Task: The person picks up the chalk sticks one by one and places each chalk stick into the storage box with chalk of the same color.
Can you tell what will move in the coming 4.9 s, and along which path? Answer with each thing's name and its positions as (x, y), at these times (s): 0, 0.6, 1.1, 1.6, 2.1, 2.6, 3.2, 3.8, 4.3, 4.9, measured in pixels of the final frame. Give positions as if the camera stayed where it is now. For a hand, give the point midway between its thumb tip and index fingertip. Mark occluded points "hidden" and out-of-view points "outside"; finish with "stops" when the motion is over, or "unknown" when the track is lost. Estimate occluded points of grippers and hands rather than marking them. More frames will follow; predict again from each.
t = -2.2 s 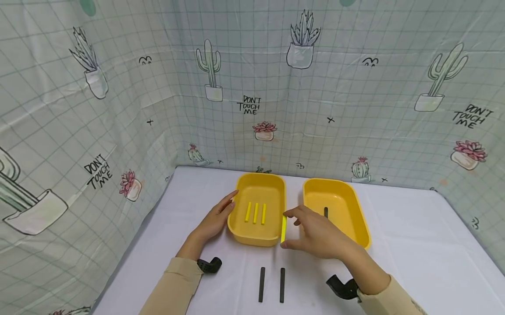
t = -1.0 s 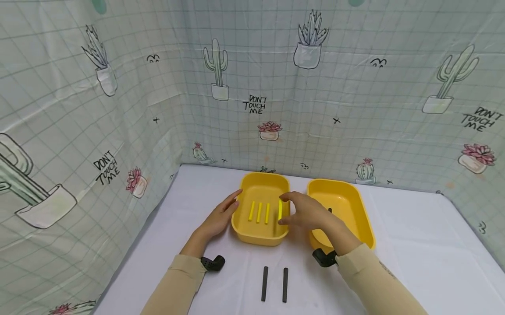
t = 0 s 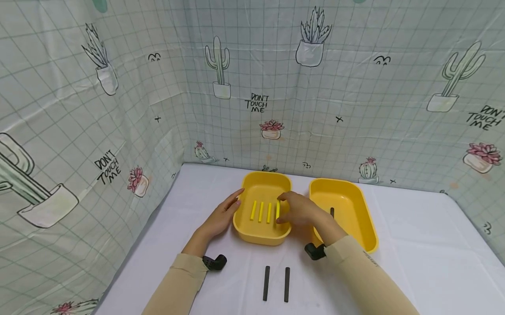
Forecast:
right hand: (279, 209) (278, 210) (277, 211) (277, 211) (276, 212) (275, 206) (282, 213) (287, 243) (287, 260) (287, 276)

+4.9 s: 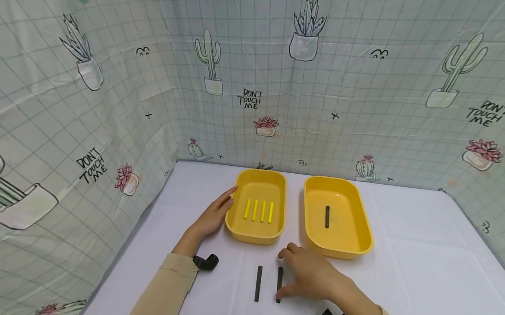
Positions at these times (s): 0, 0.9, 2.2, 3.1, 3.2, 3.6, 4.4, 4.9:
right hand: (279, 276) (277, 279) (308, 227) (351, 206) (351, 207) stops

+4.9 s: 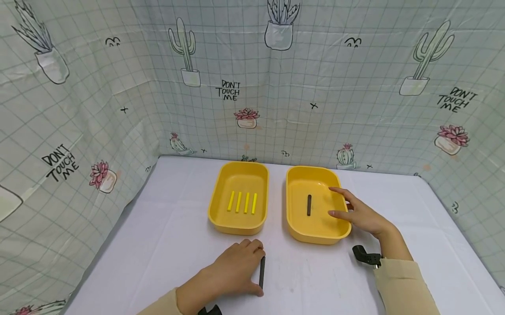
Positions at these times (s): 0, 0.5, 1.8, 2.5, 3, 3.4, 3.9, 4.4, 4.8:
black chalk stick: (262, 272) (268, 270) (293, 216) (298, 199) (299, 201) stops
left hand: (265, 273) (270, 271) (295, 217) (301, 200) (302, 202) (303, 203) (302, 203) (302, 203) (304, 198)

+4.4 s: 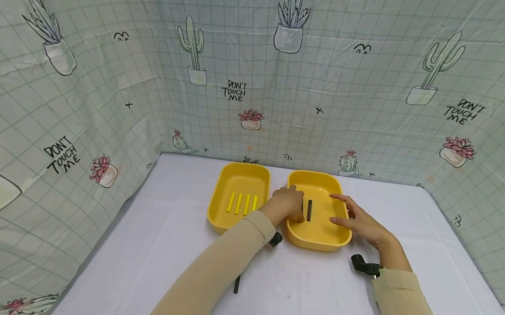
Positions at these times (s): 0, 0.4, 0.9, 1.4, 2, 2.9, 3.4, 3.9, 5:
black chalk stick: (237, 283) (237, 283) (237, 283) (237, 283) (237, 283) (237, 283) (237, 283) (240, 276) (268, 256)
left hand: (303, 208) (306, 203) (305, 198) (292, 203) (272, 228) (244, 270) (245, 277) (246, 277) (272, 255)

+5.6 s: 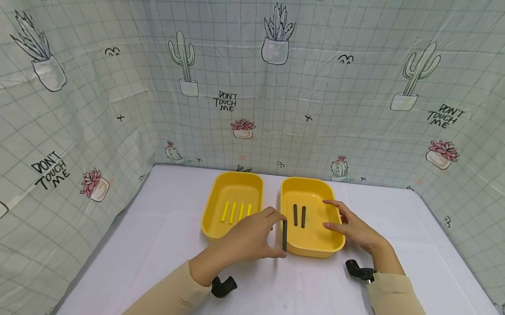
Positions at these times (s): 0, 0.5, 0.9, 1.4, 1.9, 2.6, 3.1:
black chalk stick: (284, 236) (294, 219) (300, 216) (306, 214) (313, 216) stops
left hand: (288, 235) (296, 219) (302, 216) (308, 215) (314, 217) stops

